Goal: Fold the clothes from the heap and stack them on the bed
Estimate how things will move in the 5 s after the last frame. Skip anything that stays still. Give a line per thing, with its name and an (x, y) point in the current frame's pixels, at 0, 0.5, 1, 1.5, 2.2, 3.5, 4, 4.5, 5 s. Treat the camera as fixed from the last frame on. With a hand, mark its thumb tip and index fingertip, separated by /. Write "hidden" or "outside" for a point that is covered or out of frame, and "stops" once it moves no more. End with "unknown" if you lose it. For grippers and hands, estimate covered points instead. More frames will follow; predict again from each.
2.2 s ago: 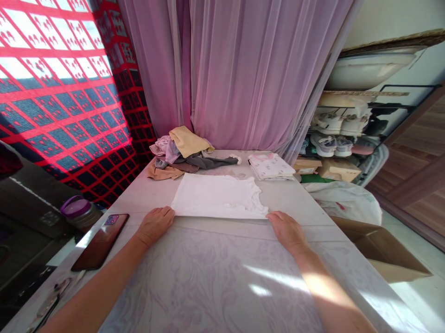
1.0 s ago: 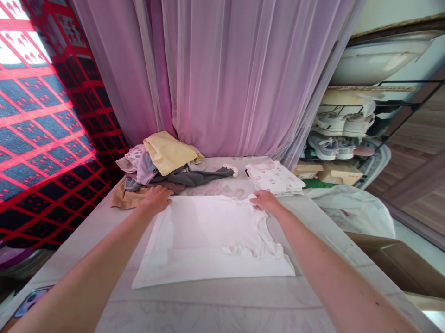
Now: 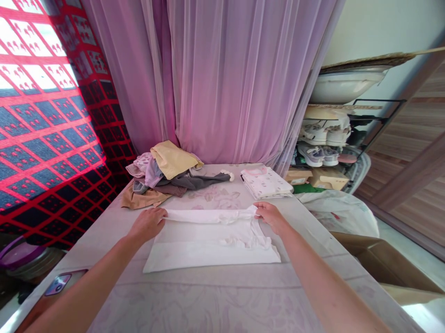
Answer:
white ruffled top: (211, 239) (210, 238) (210, 237) (209, 239) (211, 238) (216, 239) (221, 246) stops
left hand: (161, 220)/(166, 219) (164, 224)/(169, 224) (168, 225)/(174, 223) (188, 229)/(188, 217) unknown
right hand: (256, 211)/(251, 206) (253, 213)/(252, 213) (257, 215)/(248, 207) (234, 226)/(230, 228) (257, 211)/(252, 205) (260, 221)/(245, 214) (248, 213)/(246, 216) (253, 220)/(247, 215) (252, 225)/(247, 223)

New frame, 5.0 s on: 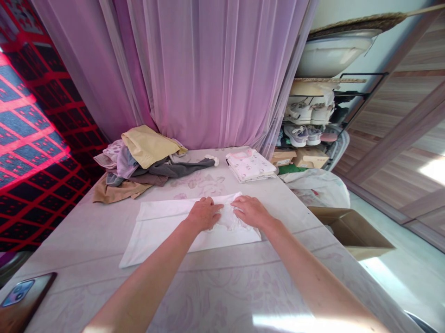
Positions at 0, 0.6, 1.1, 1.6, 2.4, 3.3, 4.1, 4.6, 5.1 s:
white ruffled top: (206, 235) (187, 219) (186, 220) (186, 221) (201, 233) (190, 226) (196, 223) (197, 223) (209, 214)
left hand: (219, 214)/(222, 207) (218, 216)/(222, 207) (218, 216)/(223, 207) (218, 216)/(222, 206) (211, 214)/(211, 202) (124, 219)/(132, 214) (141, 240)/(136, 239) (139, 238)/(135, 243) (185, 225)/(187, 209)
right hand: (235, 209)/(230, 207) (241, 192)/(238, 193) (238, 193)/(240, 197) (240, 194)/(242, 195) (223, 204)/(222, 195) (197, 218)/(196, 209) (155, 212)/(152, 204) (150, 206)/(146, 206) (204, 184)/(200, 184)

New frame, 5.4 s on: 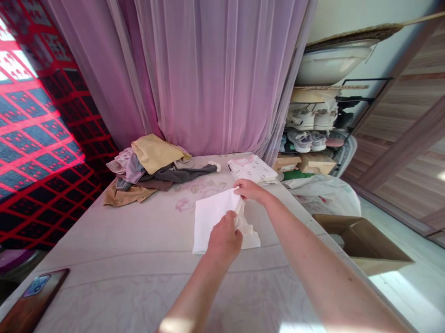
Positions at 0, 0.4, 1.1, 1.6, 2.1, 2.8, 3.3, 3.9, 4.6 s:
white ruffled top: (218, 213) (223, 218) (223, 226) (229, 220) stops
left hand: (233, 232)/(235, 218) (253, 237)/(252, 227) (218, 218)/(211, 205) (200, 255)/(199, 249) (203, 248)/(203, 246) (205, 241)/(203, 245) (204, 245)/(203, 241) (196, 252)/(199, 246) (194, 207)/(199, 202)
right hand: (235, 192)/(231, 189) (245, 196)/(237, 188) (222, 211)/(224, 201) (216, 228)/(213, 217) (218, 228)/(213, 223) (217, 230)/(212, 225) (217, 229)/(212, 226) (217, 231)/(212, 226) (214, 232)/(211, 225)

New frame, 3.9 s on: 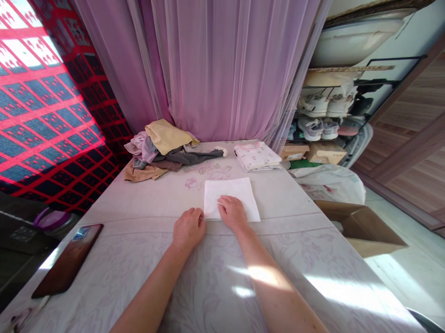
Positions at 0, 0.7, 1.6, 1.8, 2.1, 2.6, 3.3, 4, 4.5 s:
white ruffled top: (231, 197) (230, 196) (230, 198) (230, 197) (230, 197) (231, 196) (236, 194) (249, 166) (255, 153)
left hand: (202, 218)/(204, 215) (201, 184)/(205, 180) (209, 184)/(207, 184) (207, 183)/(203, 183) (204, 182)/(201, 188) (215, 195)/(209, 197) (226, 182)/(232, 184) (182, 201)/(183, 194) (183, 204)/(185, 198)
right hand: (220, 204)/(216, 201) (218, 205)/(216, 200) (205, 220)/(201, 213) (205, 220)/(201, 213) (205, 220)/(202, 210) (222, 200)/(218, 192) (228, 186)/(225, 183) unknown

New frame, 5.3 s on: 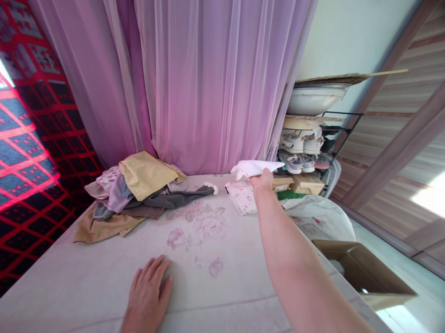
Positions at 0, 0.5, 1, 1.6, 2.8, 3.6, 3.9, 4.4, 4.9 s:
white ruffled top: (254, 169) (267, 176) (251, 192) (250, 191) (251, 191) (251, 192) stops
left hand: (165, 278)/(168, 265) (165, 277)/(169, 265) (166, 278)/(169, 265) (165, 279)/(169, 265) (166, 277)/(168, 264) (166, 277)/(168, 264) (165, 276)/(169, 263) (165, 280)/(172, 264) (142, 238)/(144, 222)
right hand: (263, 170)/(261, 163) (272, 170)/(271, 164) (264, 192)/(262, 184) (266, 191)/(258, 184) (260, 199)/(255, 197) (246, 202)/(249, 194) (244, 206)/(246, 198) (229, 250)/(224, 242) (229, 251)/(223, 247)

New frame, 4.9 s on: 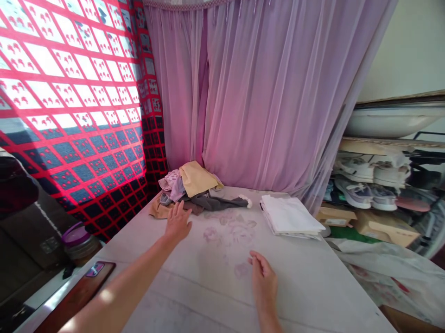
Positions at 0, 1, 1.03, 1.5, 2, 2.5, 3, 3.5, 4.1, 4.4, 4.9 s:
yellow pinafore dress: (198, 178) (210, 194) (211, 201) (221, 249) (219, 245) (217, 212) (200, 249) (213, 242) (209, 251) (219, 266) (226, 272)
left hand: (188, 223)/(190, 212) (215, 235)/(218, 245) (218, 244)/(219, 258) (200, 231)/(200, 231) (208, 203)/(204, 203) (181, 210)/(182, 200) (171, 252)/(171, 236) (176, 274)/(186, 272) (179, 303)/(191, 303) (199, 296)/(192, 304) (199, 229)/(204, 223)
right hand: (255, 257)/(250, 254) (258, 256)/(252, 253) (259, 256)/(253, 252) (259, 255)/(255, 252) (234, 265)/(237, 245) (263, 265)/(250, 255) (239, 267)/(240, 258) (265, 244)/(269, 227) (244, 251)/(248, 231) (309, 295)/(329, 280) (291, 290)/(289, 276)

